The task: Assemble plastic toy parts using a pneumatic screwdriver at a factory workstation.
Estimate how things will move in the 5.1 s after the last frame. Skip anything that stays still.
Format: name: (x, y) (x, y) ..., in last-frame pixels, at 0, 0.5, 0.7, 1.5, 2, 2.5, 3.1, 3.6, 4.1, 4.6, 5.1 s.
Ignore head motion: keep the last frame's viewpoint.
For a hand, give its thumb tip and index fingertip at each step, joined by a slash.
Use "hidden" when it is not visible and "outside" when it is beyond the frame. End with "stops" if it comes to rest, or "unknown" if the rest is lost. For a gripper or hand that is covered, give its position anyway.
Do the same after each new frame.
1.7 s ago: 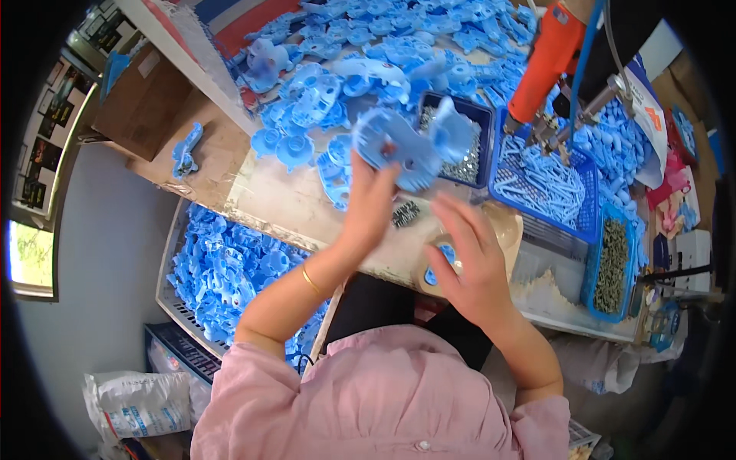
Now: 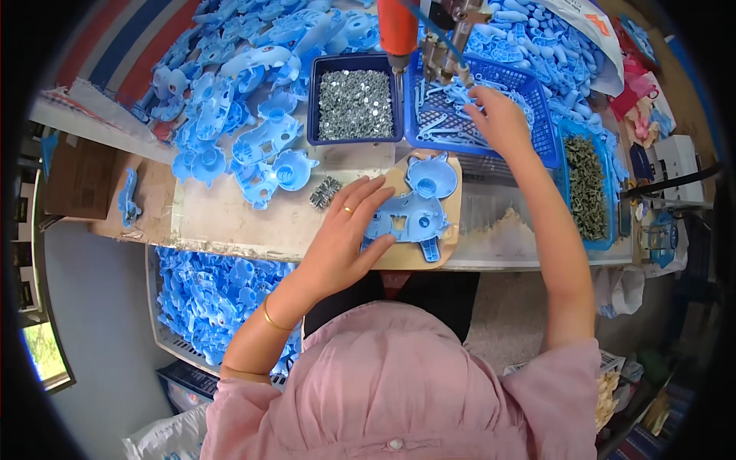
thin blue rod with ring end: hidden (448, 162) (438, 164) (446, 191) (442, 195) (446, 205) (466, 218) (474, 230) (457, 228) (438, 219) (429, 226)
small olive plastic clip: hidden hidden hidden (569, 173) (543, 176) (608, 222) hidden hidden hidden hidden hidden
small olive plastic clip: hidden hidden hidden hidden hidden hidden hidden hidden (584, 201) (454, 208) (445, 219)
left hand: (388, 240)/(391, 189) (440, 154)/(442, 148) (447, 167)/(453, 167) (451, 199)/(459, 197) (445, 204)/(452, 205) (453, 213)/(461, 214) (480, 223)/(486, 226) (485, 234)/(490, 237) (464, 232)/(472, 233) (438, 221)/(431, 221) (433, 229)/(420, 219)
right hand: (466, 109)/(469, 101) (463, 174)/(463, 166) (491, 204)/(488, 190) (579, 168)/(575, 162) (542, 182)/(542, 158) (611, 230)/(613, 223) (670, 270)/(675, 269) (594, 231)/(594, 222) (590, 197)/(585, 191) (465, 204)/(458, 200) (447, 209)/(452, 203)

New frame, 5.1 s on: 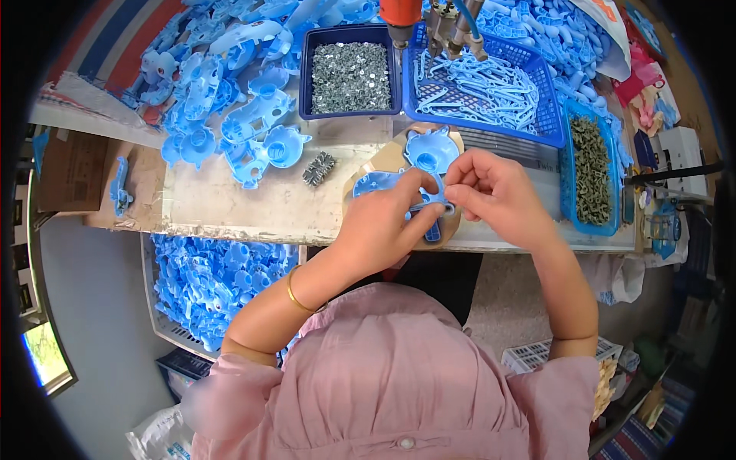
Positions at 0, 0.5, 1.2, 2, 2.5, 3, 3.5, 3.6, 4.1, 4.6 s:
thin blue rod with ring end: (430, 205) (407, 189) (406, 197) (407, 200) (408, 193) (405, 193) (405, 193) (405, 193) (405, 193) hidden
small olive plastic clip: (447, 198) (442, 187) (427, 200) (429, 202) (431, 198) stops
small silver screw: hidden hidden hidden hidden hidden hidden hidden hidden (398, 155) (355, 193)
orange power screwdriver: (400, 15) (400, 15) (400, 15) (400, 15) (400, 15) outside outside outside (466, 23) (458, 72)
left hand: (434, 209)/(420, 197) (390, 216)/(392, 169) (382, 202)/(379, 196) (383, 201)/(379, 197) (387, 199)/(381, 193) (357, 95)/(348, 89) (359, 96)/(346, 92) (363, 101)/(350, 98) (393, 169)/(390, 157) (389, 209)/(378, 155)
right hand: (449, 187)/(455, 181) (439, 193)/(442, 171) (431, 205)/(429, 194) (430, 198)/(433, 188) (430, 188)/(417, 167) unknown

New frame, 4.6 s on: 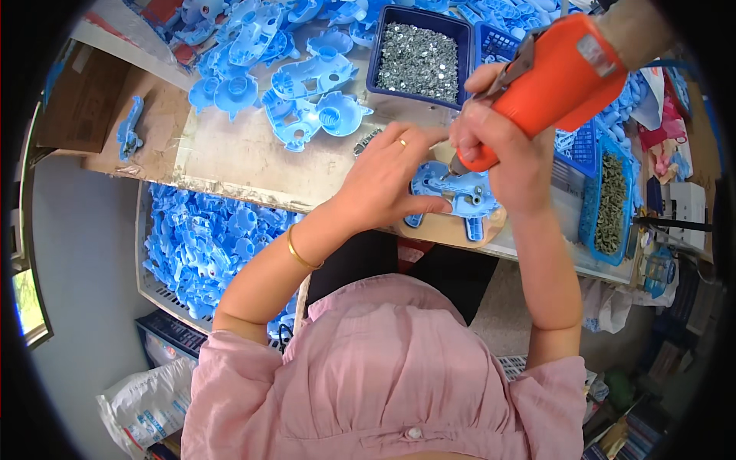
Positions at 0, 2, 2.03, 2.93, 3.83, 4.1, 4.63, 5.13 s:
blue toy body shell: (457, 190) (469, 179) (468, 179) (340, 251) hidden hidden hidden hidden
orange power screwdriver: (546, 92) hidden hidden outside stops
black and silver pneumatic screwdriver: hidden (601, 152) (598, 152) (594, 22) stops
small blue toy leg piece: hidden hidden hidden hidden (567, 196) (544, 215) (422, 196) (419, 208)
small blue toy leg piece: hidden hidden hidden hidden hidden (607, 94) (488, 192) (477, 215)
left hand: (443, 201)/(446, 145) (456, 221)/(465, 207) (456, 221)/(465, 206) (299, 302)/(299, 272) (537, 210)/(560, 181) (493, 237)/(527, 224) (394, 229)/(421, 214) (351, 75)/(358, 54)
right hand: (473, 109)/(468, 82) (640, 100)/(641, 40) (639, 106)/(638, 48) (602, 68)/(597, 57) (563, 187)/(553, 168) (606, 94)/(614, 90) (522, 211)/(514, 195) (483, 242)/(477, 219)

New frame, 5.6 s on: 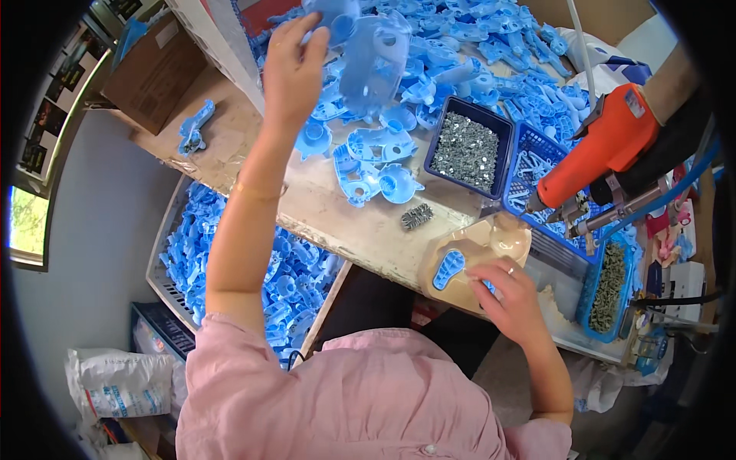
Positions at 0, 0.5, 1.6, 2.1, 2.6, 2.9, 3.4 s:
blue toy body shell: (370, 58) (485, 232) (473, 256) stops
thin blue rod with ring end: hidden hidden hidden hidden (517, 246) (501, 262) (502, 272)
left hand: (332, 36)/(329, 23) (425, 214)/(432, 180) (437, 281)/(465, 239) (456, 277)/(477, 246) (499, 262)/(513, 226) (500, 276)/(508, 260) (501, 276)/(504, 270)
right hand: (477, 283)/(475, 268) (481, 270)/(470, 252) (483, 288)/(472, 266) (550, 195)/(553, 194) (536, 244)/(540, 238) (577, 291)/(579, 282) (607, 303)/(606, 305)

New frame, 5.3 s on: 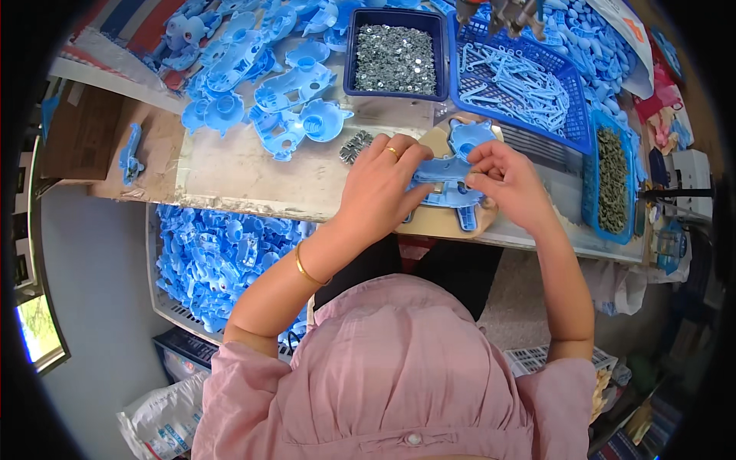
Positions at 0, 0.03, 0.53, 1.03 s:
left hand: (425, 188)/(426, 157) (425, 186)/(426, 158) (423, 186)/(422, 177) (427, 177)/(421, 163)
right hand: (470, 180)/(470, 161) (470, 180)/(470, 161) (465, 193)/(466, 183) (442, 110)/(488, 64)

